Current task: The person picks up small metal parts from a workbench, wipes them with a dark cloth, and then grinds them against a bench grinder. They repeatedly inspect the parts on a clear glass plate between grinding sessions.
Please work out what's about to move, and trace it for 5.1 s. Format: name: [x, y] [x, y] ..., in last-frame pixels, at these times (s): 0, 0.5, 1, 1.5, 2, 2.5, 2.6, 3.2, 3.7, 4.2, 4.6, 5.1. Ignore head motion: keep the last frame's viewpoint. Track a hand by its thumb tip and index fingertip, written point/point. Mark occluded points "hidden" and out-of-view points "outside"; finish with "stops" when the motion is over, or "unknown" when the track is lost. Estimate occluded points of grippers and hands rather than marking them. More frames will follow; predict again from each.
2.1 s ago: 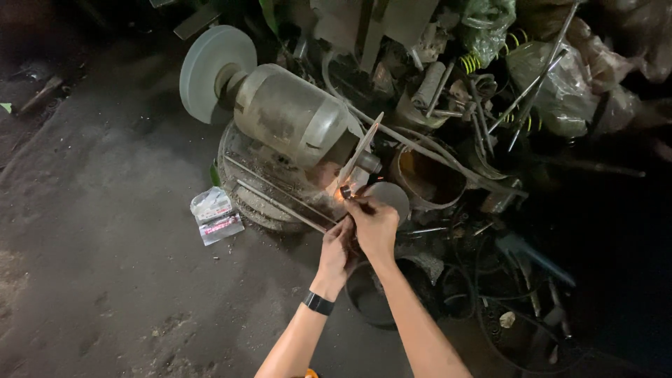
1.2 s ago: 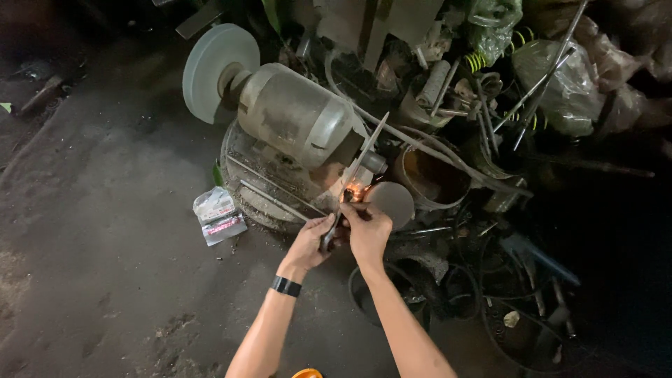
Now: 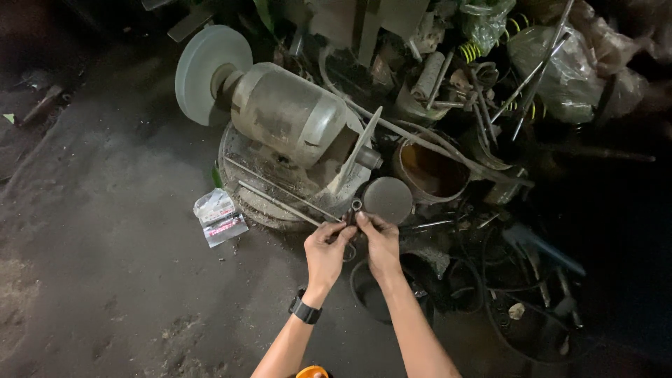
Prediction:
metal connecting rod: [352, 226] [342, 217] [342, 213] [340, 214] [338, 212] [341, 214] [343, 215] [347, 217] [344, 220] [351, 248] [357, 280] [359, 293]
left hand: [350, 229]/[348, 226] [340, 219]/[341, 217] [344, 220]/[342, 216] [341, 221]/[338, 218] [337, 217]/[337, 213] [339, 219]/[341, 218] [343, 219]/[343, 219] [344, 222]/[351, 221] [338, 216]/[346, 217] [355, 258]/[344, 252] [366, 287]/[342, 277] [369, 295]/[348, 281]
right hand: [360, 216]/[356, 214] [353, 207]/[351, 205] [352, 207]/[351, 205] [350, 208]/[349, 205] [350, 205]/[348, 204] [350, 204]/[349, 204] [351, 204]/[351, 204] [349, 204]/[351, 205] [350, 203]/[354, 206] [364, 239]/[363, 234] [371, 285]/[377, 274] [371, 297]/[380, 290]

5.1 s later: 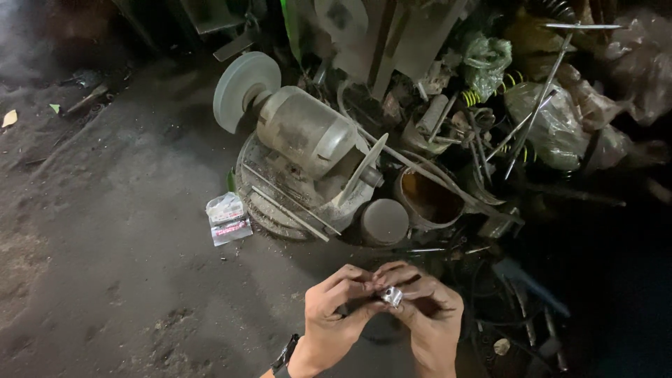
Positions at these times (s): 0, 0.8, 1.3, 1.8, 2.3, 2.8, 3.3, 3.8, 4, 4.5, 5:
metal connecting rod: [378, 300] [385, 299] [382, 311] [382, 303] [381, 296] [384, 299] [379, 305] [383, 307] [386, 306] [369, 308] [316, 328]
left hand: [385, 304]/[370, 289] [383, 309]/[384, 291] [373, 296]/[373, 282] [368, 290]/[373, 276] [376, 306]/[380, 297] [376, 309]/[380, 295] [369, 309]/[375, 294] [379, 305]/[374, 318] [380, 302]/[382, 313] [364, 306]/[370, 310] [322, 336]/[322, 334]
right hand: [390, 304]/[398, 299] [386, 302]/[395, 300] [378, 322]/[400, 300] [377, 313]/[378, 289] [389, 295]/[393, 276] [385, 300]/[397, 293] [382, 311]/[395, 304] [387, 289]/[392, 282] [391, 280]/[394, 273] [381, 298]/[382, 280] [322, 345]/[313, 315]

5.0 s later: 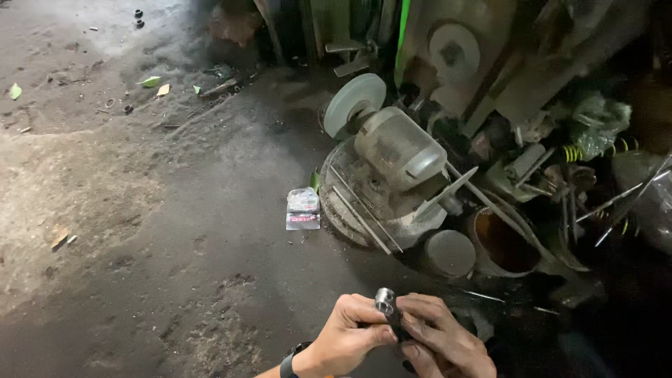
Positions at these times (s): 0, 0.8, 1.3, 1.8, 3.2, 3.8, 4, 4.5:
metal connecting rod: [397, 325] [392, 295] [397, 279] [415, 301] [490, 276] hidden hidden hidden
left hand: [397, 336]/[397, 335] [394, 297]/[409, 291] [392, 280]/[407, 272] [412, 301]/[410, 290] [375, 186]/[373, 182] unknown
right hand: [403, 341]/[405, 309] [443, 314]/[436, 288] [403, 341]/[439, 287] [427, 337]/[407, 302] [489, 274]/[475, 261] unknown

